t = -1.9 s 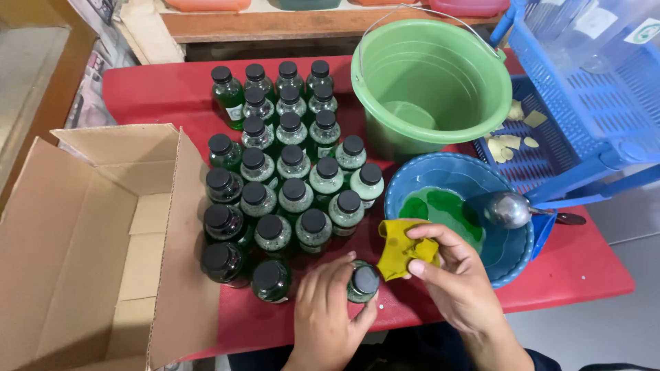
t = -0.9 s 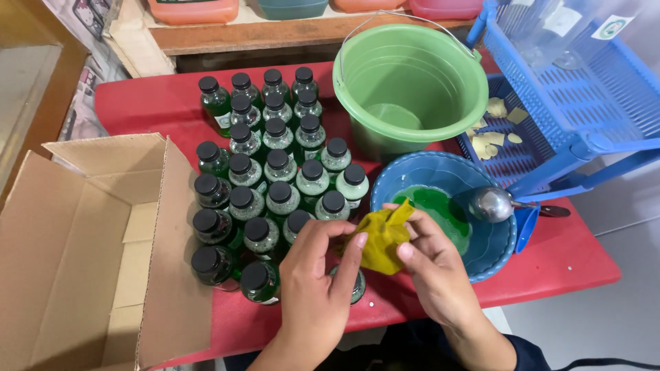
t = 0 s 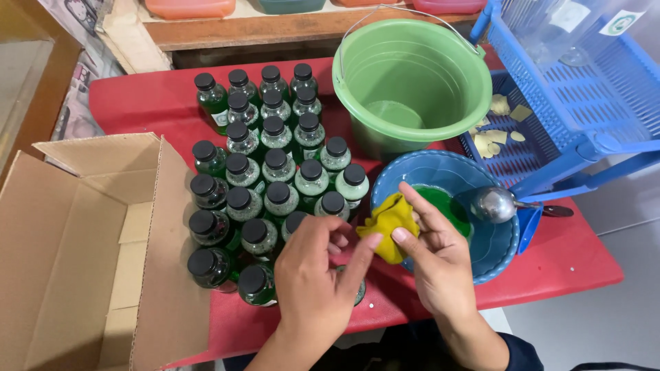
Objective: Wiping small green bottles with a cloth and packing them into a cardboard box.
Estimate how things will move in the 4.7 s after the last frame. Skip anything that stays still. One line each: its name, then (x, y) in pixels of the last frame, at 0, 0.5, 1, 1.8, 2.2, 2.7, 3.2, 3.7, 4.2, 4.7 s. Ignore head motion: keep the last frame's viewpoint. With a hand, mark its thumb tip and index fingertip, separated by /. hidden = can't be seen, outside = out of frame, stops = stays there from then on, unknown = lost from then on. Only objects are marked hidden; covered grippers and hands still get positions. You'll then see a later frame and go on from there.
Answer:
yellow cloth: (390, 227) (387, 244) (328, 295) (345, 297) (348, 296) (343, 303) (326, 304) (361, 278) (378, 289) (375, 263)
small green bottle with black cap: (353, 286) (353, 286) (350, 293) (347, 301) (342, 296) (341, 296) (345, 291) (349, 286) (365, 317) (375, 326)
left hand: (374, 239)/(348, 237) (361, 239)/(349, 218) (349, 289)/(342, 275) (361, 303)/(343, 272) (365, 307)/(343, 272) (367, 305)/(344, 270) (365, 296)/(354, 268) (374, 297)/(340, 267) (397, 314)/(371, 279) (394, 353)/(383, 311)
right hand: (395, 233)/(405, 187) (395, 236)/(395, 228) (326, 312)/(320, 294) (340, 305)/(330, 286) (344, 315)/(341, 284) (348, 321)/(338, 292) (310, 316)/(327, 304) (358, 302)/(352, 268) (370, 309)/(360, 283) (375, 257)/(363, 271)

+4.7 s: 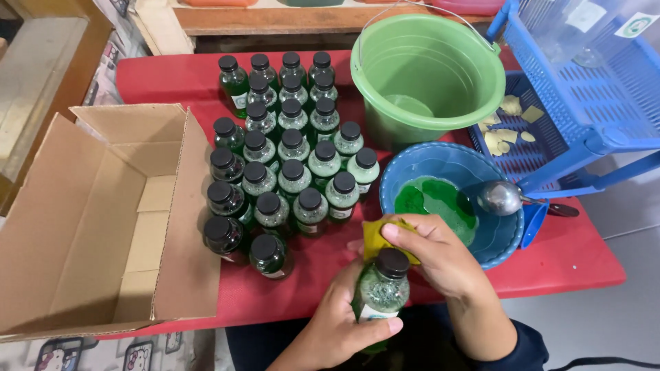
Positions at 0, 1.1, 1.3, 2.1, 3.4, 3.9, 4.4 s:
yellow cloth: (384, 237) (387, 211) (365, 245) (361, 213) (384, 201) (377, 269) (364, 230)
small green bottle with black cap: (381, 294) (366, 243) (352, 222) (352, 216) (364, 234) (355, 229) (353, 210)
left hand: (397, 320)/(388, 284) (343, 230)/(359, 201) (330, 219)/(340, 194) (339, 229)/(340, 199) (387, 231)/(351, 206) (392, 242)/(325, 200) (340, 214)/(339, 188)
right hand: (384, 230)/(371, 245) (393, 242)/(393, 181) (360, 298)/(349, 247) (354, 265)/(346, 218) (397, 223)/(387, 194) (372, 240)/(362, 240) (361, 277)/(350, 227)

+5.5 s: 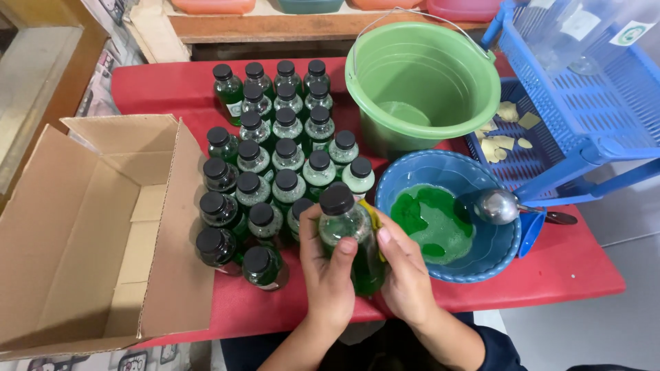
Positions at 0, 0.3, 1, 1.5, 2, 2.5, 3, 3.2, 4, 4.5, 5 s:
yellow cloth: (372, 222) (372, 217) (369, 201) (372, 209) (380, 218) (401, 256) (425, 301) (348, 238) (351, 253) (344, 274) (331, 294)
small green bottle with black cap: (351, 239) (354, 242) (363, 252) (363, 254) (361, 250) (354, 242) (333, 243) (344, 265) (357, 283) (357, 286) (348, 318)
left hand: (348, 242)/(334, 210) (410, 261)/(329, 214) (359, 230)/(363, 210) (344, 234)/(360, 204) (326, 237)/(345, 212) (384, 259)/(333, 216) (357, 258)/(319, 224) (361, 281)/(339, 245) (368, 295)/(344, 260) (372, 296)/(344, 263) (374, 341)/(348, 279)
right hand: (380, 232)/(359, 206) (374, 231)/(349, 228) (375, 234)/(358, 187) (381, 233)/(367, 184) (389, 233)/(370, 197) (382, 235)/(357, 224) (431, 261)/(395, 288) (358, 256)/(343, 227) (348, 249)/(331, 248) (334, 261)/(329, 281) (312, 300)/(306, 306)

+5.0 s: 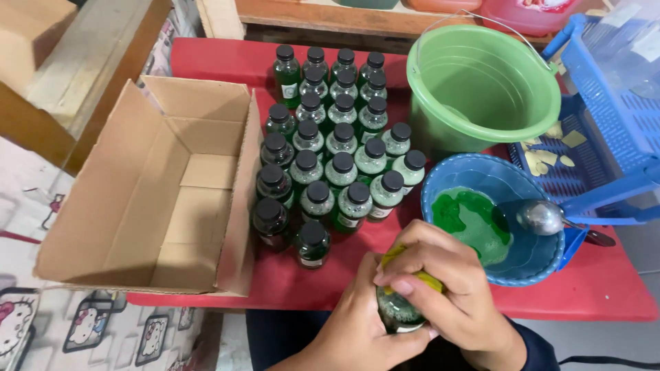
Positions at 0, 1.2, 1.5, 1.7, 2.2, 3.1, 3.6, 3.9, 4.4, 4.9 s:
yellow cloth: (410, 272) (170, 82) (180, 107) (193, 104) (224, 91) (385, 229) (419, 226) (371, 254) (368, 245) (410, 237)
small green bottle with black cap: (400, 304) (175, 137) (192, 154) (203, 164) (195, 158) (182, 145) stops
small green bottle with black cap: (312, 243) (312, 243) (312, 243) (312, 243) (312, 243) (306, 246) (369, 258) (367, 258) (364, 257) (376, 250)
left hand: (429, 328)/(402, 267) (178, 138)/(160, 88) (179, 142)/(175, 121) (187, 146)/(188, 129) (189, 141)/(170, 98) (324, 260)/(305, 238) (387, 271)/(368, 244) (376, 258)/(365, 233) (382, 263)/(369, 231) (395, 266)/(374, 232)
right hand: (394, 274)/(381, 282) (155, 114)/(167, 87) (191, 124)/(195, 113) (191, 118)/(188, 103) (199, 121)/(198, 91) (380, 207)/(360, 209) (412, 246)/(413, 201) (362, 266)/(356, 238) (377, 261)/(364, 236) (415, 256)/(400, 234)

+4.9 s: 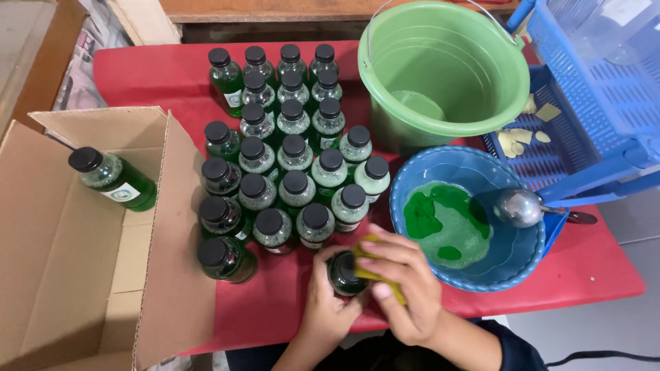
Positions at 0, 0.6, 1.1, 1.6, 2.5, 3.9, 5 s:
yellow cloth: (375, 266) (364, 283) (361, 278) (356, 307) (359, 275) (408, 261) (377, 255)
small green bottle with black cap: (348, 272) (353, 290) (349, 286) (347, 277) (342, 275) (357, 287) (357, 284)
left hand: (369, 287)/(344, 252) (367, 303)/(350, 260) (372, 298)/(340, 258) (368, 286)/(331, 257) (371, 290)/(337, 254) (350, 290)/(347, 238) (319, 323)/(344, 231)
right hand: (382, 289)/(364, 263) (356, 302)/(337, 285) (362, 295)/(359, 255) (359, 326)/(359, 301) (366, 289)/(349, 248) (407, 261)/(397, 242) (382, 276)/(366, 221)

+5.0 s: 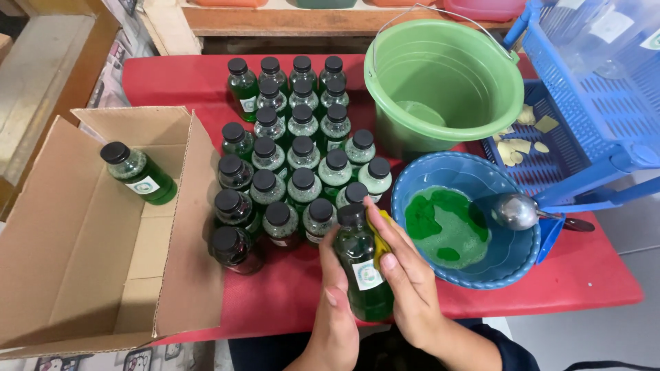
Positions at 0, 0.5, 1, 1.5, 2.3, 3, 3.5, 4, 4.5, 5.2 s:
yellow cloth: (382, 240) (382, 254) (383, 265) (375, 255) (366, 300) (350, 264) (347, 273) (349, 301) (373, 252) (353, 287)
small green bottle with black cap: (362, 263) (350, 258) (348, 259) (354, 265) (337, 258) (342, 239) (338, 243) (331, 241) (354, 247) (339, 238)
left hand: (328, 291)/(351, 218) (312, 294)/(340, 218) (309, 299)/(330, 220) (353, 270)/(344, 238) (380, 260)/(317, 229) (320, 245)/(329, 215) (325, 250)/(328, 226) (305, 240)/(315, 213) (337, 243)/(343, 216) (307, 228)/(327, 203)
right hand: (386, 258)/(371, 210) (372, 272)/(371, 221) (369, 280)/(373, 224) (381, 267)/(364, 214) (365, 268)/(346, 270) (349, 307)/(338, 261) (350, 304)/(342, 262) (351, 324)/(336, 307) (372, 281)/(368, 219) (372, 312)/(349, 284)

